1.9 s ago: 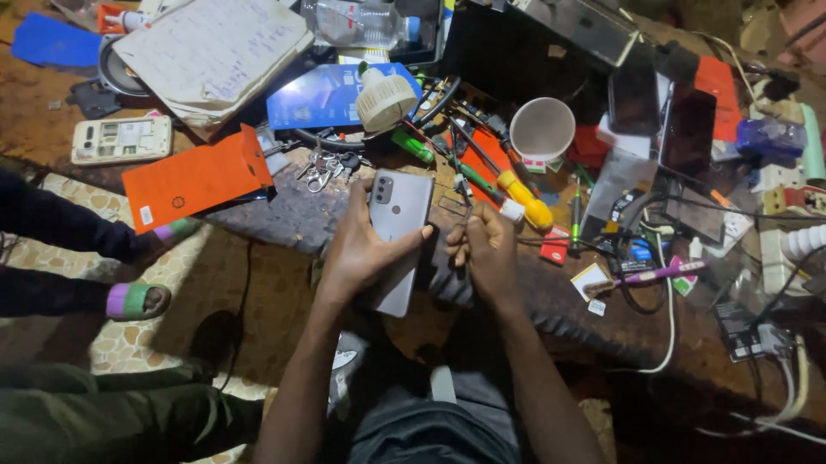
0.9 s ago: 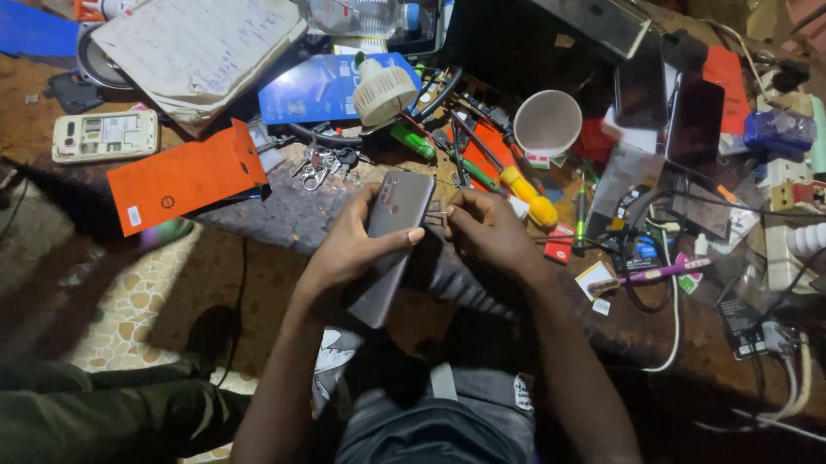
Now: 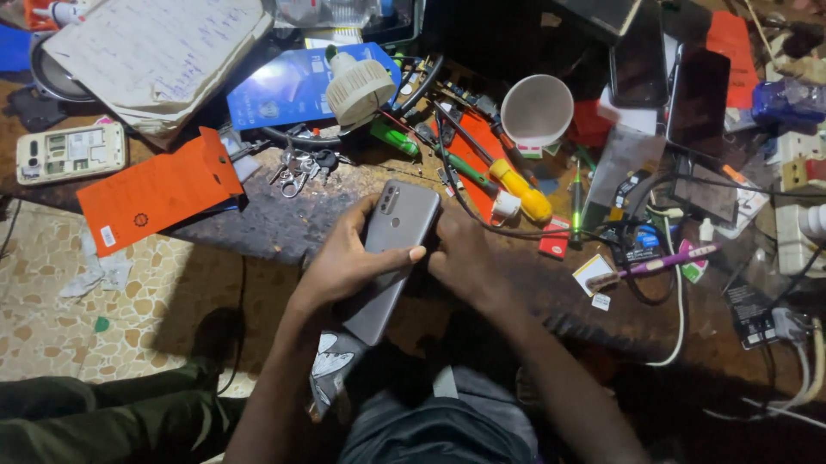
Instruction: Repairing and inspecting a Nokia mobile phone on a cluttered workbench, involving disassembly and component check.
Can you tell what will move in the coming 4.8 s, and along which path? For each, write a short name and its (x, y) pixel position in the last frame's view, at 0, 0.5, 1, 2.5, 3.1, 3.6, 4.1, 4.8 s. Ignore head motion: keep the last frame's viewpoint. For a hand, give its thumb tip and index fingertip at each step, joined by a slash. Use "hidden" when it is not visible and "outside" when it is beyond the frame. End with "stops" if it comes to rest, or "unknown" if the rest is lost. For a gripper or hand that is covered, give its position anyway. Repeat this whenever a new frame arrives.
grey Nokia smartphone: (391, 260) (382, 261) (381, 256) (360, 261) (335, 273) (335, 263) (327, 276) (318, 290)
small SIM card tray: hidden hidden hidden hidden (387, 208) hidden hidden (367, 210)
left hand: (420, 257)/(402, 208) (410, 261)/(402, 212) (411, 254)/(393, 209) (382, 251)/(373, 210) (359, 262)/(347, 219) (368, 253)/(342, 205) (362, 264)/(332, 209) (342, 260)/(328, 217)
right hand: (431, 247)/(430, 233) (409, 234)/(413, 227) (507, 203)/(511, 204) (441, 210)/(447, 200) (392, 226)/(387, 199) (385, 220)/(391, 204) (357, 216)/(356, 194) (439, 191)/(435, 188)

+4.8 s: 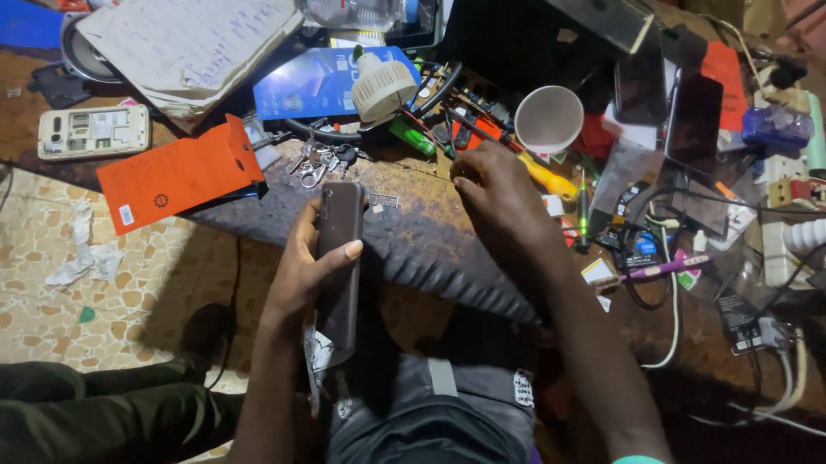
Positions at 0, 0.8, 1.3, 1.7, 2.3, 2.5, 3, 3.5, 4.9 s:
grey Nokia smartphone: (338, 271) (340, 263) (337, 264) (374, 281) (383, 234) (390, 214) (438, 220) (458, 237) (470, 240)
left hand: (365, 242)/(349, 202) (360, 241)/(346, 209) (355, 242)/(345, 210) (403, 266)/(399, 212) (303, 201)/(415, 209) (333, 210)/(403, 195) (462, 209)/(434, 177) (491, 256)/(459, 181) (498, 258)/(459, 167)
right hand: (456, 184)/(452, 182) (422, 202)/(420, 191) (388, 197)/(388, 185) (415, 235)/(396, 180) (461, 228)/(449, 206) (452, 242)/(450, 228) (487, 267)/(453, 245) (497, 232)/(481, 244) (488, 225)/(460, 181)

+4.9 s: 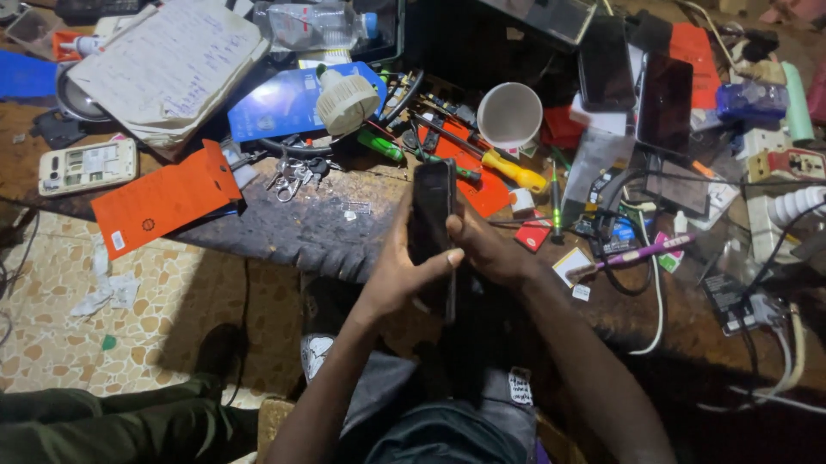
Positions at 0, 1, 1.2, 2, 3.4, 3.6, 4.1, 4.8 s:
grey Nokia smartphone: (434, 238) (414, 222) (416, 222) (418, 224) (413, 226) (417, 227) (417, 228) (413, 219)
left hand: (457, 253)/(416, 169) (440, 230)/(392, 168) (438, 230)/(392, 168) (434, 238)/(390, 171) (434, 237)/(389, 171) (437, 240)/(390, 171) (437, 239)/(392, 173) (440, 234)/(387, 165)
right hand: (448, 221)/(424, 182) (439, 281)/(418, 249) (442, 284)/(423, 254) (436, 281)/(422, 260) (430, 289)/(424, 249) (436, 289)/(433, 252) (435, 286)/(432, 253) (438, 279)/(435, 246)

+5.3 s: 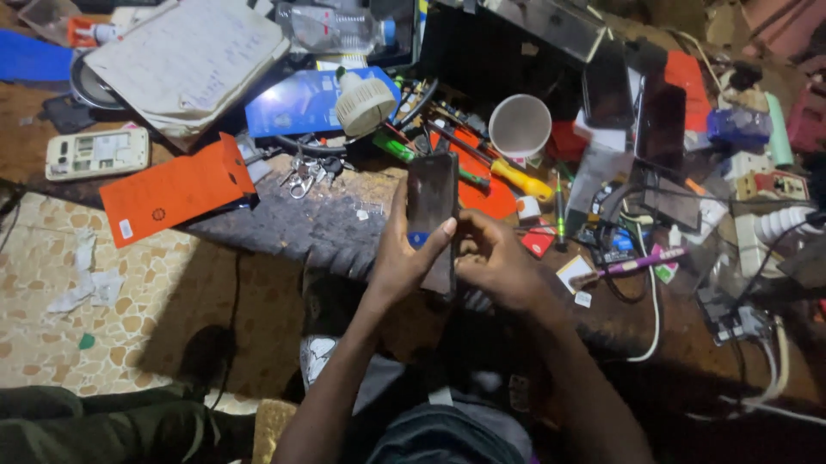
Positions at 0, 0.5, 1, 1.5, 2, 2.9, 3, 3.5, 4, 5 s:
grey Nokia smartphone: (432, 222) (438, 228) (442, 227) (451, 230) (442, 225) (430, 202) (432, 203) (437, 196) (442, 204) (454, 213)
left hand: (458, 222)/(408, 166) (473, 228)/(420, 166) (478, 243)/(421, 167) (483, 251)/(435, 168) (462, 269)/(454, 168) (445, 204)/(424, 177) (453, 197)/(424, 176) (464, 210)/(423, 165) (480, 227)/(427, 159) (492, 244)/(438, 164)
right hand: (456, 266)/(449, 228) (456, 219)/(446, 179) (471, 181)/(458, 154) (495, 177)/(462, 170) (492, 203)/(454, 168) (454, 259)/(478, 216) (446, 268)/(462, 225) (458, 273)/(458, 240) (463, 248)/(459, 236) (476, 196)/(465, 149)

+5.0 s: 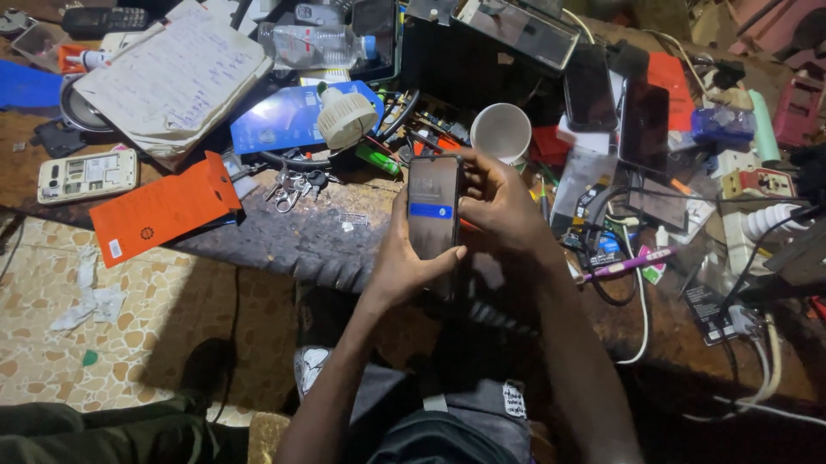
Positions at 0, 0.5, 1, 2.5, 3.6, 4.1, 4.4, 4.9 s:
grey Nokia smartphone: (432, 224) (436, 223) (440, 224) (412, 205) (419, 218) (396, 211) (377, 212) (361, 210)
grey phone back cover: hidden hidden hidden hidden hidden (425, 219) (428, 221) (444, 201)
left hand: (470, 254)/(417, 176) (471, 256)/(419, 177) (473, 261)/(422, 177) (426, 219)/(407, 168) (432, 230)/(412, 169) (391, 208)/(414, 184) (355, 191)/(384, 195) (337, 203)/(390, 173)
right hand: (453, 208)/(440, 162) (461, 186)/(447, 150) (475, 164)/(458, 156) (420, 277)/(420, 233) (450, 194)/(440, 155) (441, 150)/(406, 150) (452, 153)/(421, 152) (473, 145)/(458, 148)

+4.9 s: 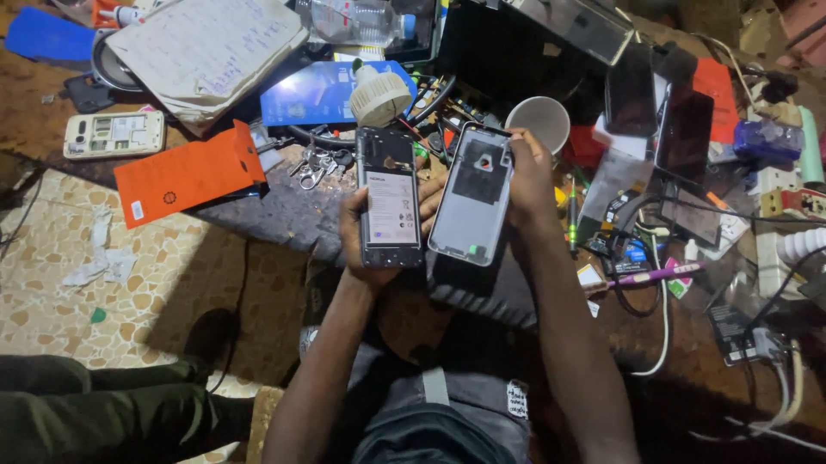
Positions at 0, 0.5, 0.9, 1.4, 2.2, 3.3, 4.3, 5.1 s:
grey Nokia smartphone: (388, 197) (378, 199) (364, 199) (316, 186) (331, 193) (320, 194) (306, 191) (376, 205)
grey phone back cover: (472, 195) (466, 200) (459, 200) (467, 263) (448, 232) (441, 210) (438, 217) (438, 217)
left hand: (366, 188)/(421, 162) (351, 195)/(405, 160) (330, 199)/(390, 152) (281, 193)/(343, 134) (297, 191)/(357, 156) (286, 193)/(350, 142) (273, 201)/(330, 134) (338, 196)/(417, 175)
right hand: (509, 139)/(494, 141) (500, 138)/(484, 132) (490, 143)/(473, 136) (467, 201)/(442, 193) (480, 188)/(481, 170) (453, 274)/(456, 265) (452, 279)/(454, 263) (498, 178)/(497, 152)

